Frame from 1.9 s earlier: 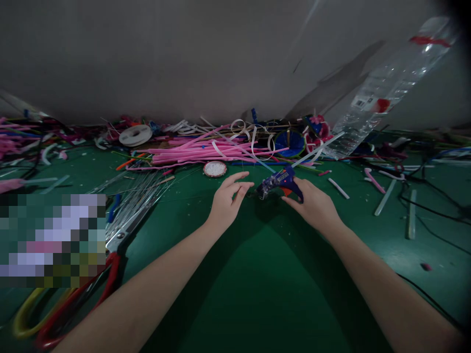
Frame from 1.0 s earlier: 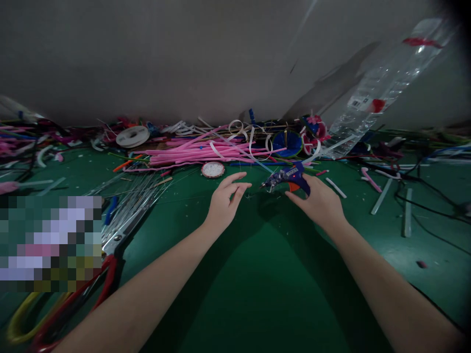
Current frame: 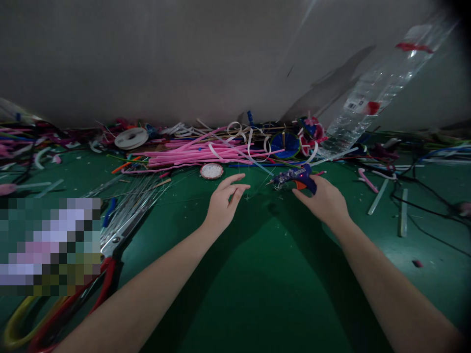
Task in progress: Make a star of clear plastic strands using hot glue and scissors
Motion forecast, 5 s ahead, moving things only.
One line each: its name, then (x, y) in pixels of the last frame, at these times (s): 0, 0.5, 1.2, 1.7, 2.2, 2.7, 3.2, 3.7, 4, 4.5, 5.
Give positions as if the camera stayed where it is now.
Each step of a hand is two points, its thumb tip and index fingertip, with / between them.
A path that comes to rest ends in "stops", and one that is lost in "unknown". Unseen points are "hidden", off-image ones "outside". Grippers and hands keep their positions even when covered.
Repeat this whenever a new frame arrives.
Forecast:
blue hot glue gun: (298, 176) (281, 181) (289, 178) (279, 179) (277, 176) (275, 176) (273, 176) (272, 178) (272, 176) (274, 177) (278, 175)
right hand: (295, 189)/(308, 176) (283, 195)/(291, 178) (288, 194)/(299, 179) (283, 192)/(289, 176) (281, 191)/(287, 173) (280, 192)/(285, 173) (278, 193)/(282, 174) (281, 192)/(281, 175) (281, 192)/(281, 176) (282, 192)/(282, 175) (286, 190)/(287, 173)

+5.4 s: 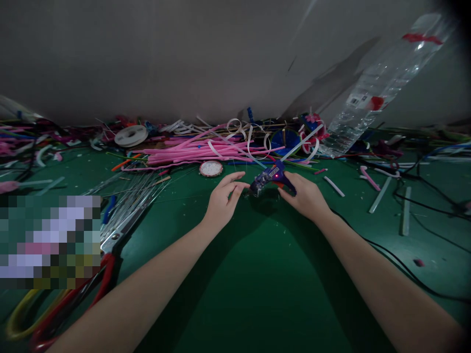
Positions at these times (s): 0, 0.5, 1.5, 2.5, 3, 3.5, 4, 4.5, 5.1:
blue hot glue gun: (273, 175) (273, 175) (274, 175) (273, 174) (281, 172) (303, 166) (290, 177) (289, 178) (285, 177)
right hand: (281, 190)/(281, 173) (281, 190)/(281, 173) (281, 190)/(281, 173) (282, 189)/(282, 172) (287, 187)/(290, 169) (305, 177)/(315, 162) (293, 185)/(301, 174) (287, 188)/(300, 175) (285, 185)/(286, 171)

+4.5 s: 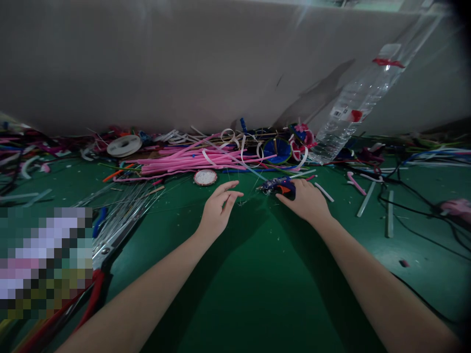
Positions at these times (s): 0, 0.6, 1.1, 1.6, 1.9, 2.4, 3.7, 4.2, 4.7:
left hand: (236, 195)/(245, 196) (236, 195)/(246, 196) (236, 195)/(246, 196) (236, 195)/(245, 196) (236, 194)/(246, 195) (237, 194)/(246, 196) (237, 195)/(246, 196) (242, 198)/(248, 197) (244, 201)/(249, 195)
right hand: (279, 195)/(291, 182) (277, 193)/(277, 179) (280, 191)/(279, 176) (262, 207)/(254, 189) (257, 210)/(248, 189) (257, 205)/(248, 187) (258, 203)/(249, 198) (260, 204)/(249, 198) (262, 205)/(249, 198)

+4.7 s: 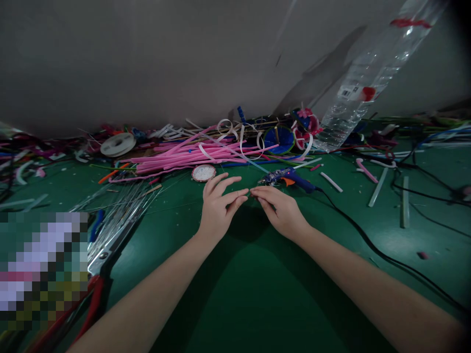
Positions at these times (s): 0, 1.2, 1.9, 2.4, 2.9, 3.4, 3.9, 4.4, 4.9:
left hand: (245, 197)/(250, 191) (242, 195)/(242, 197) (240, 195)/(238, 196) (239, 197)/(243, 194) (239, 197)/(237, 189) (237, 196)/(233, 195) stops

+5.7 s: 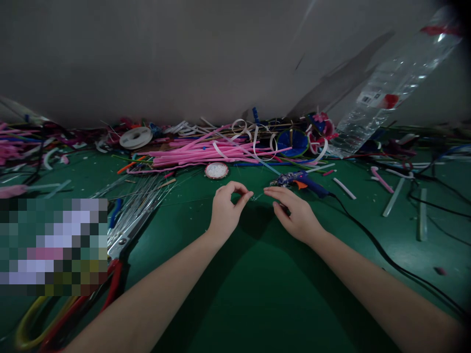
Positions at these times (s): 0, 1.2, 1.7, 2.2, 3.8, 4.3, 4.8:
blue hot glue gun: (301, 178) (301, 178) (301, 178) (301, 178) (306, 180) (325, 179) (344, 179)
right hand: (277, 205)/(264, 194) (277, 205)/(264, 194) (277, 205)/(264, 193) (277, 205)/(264, 193) (315, 189)/(325, 192) unknown

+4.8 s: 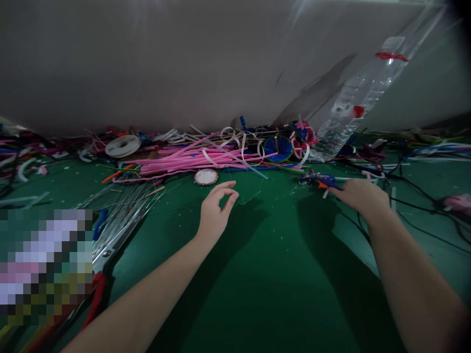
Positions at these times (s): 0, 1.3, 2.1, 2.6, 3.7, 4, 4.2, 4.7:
right hand: (328, 188)/(345, 196) (285, 180)/(282, 185) (256, 188)/(255, 186) (254, 190)/(253, 194) (251, 195)/(244, 184) (245, 201)/(239, 182) (244, 204)/(239, 182) (250, 196)/(242, 184)

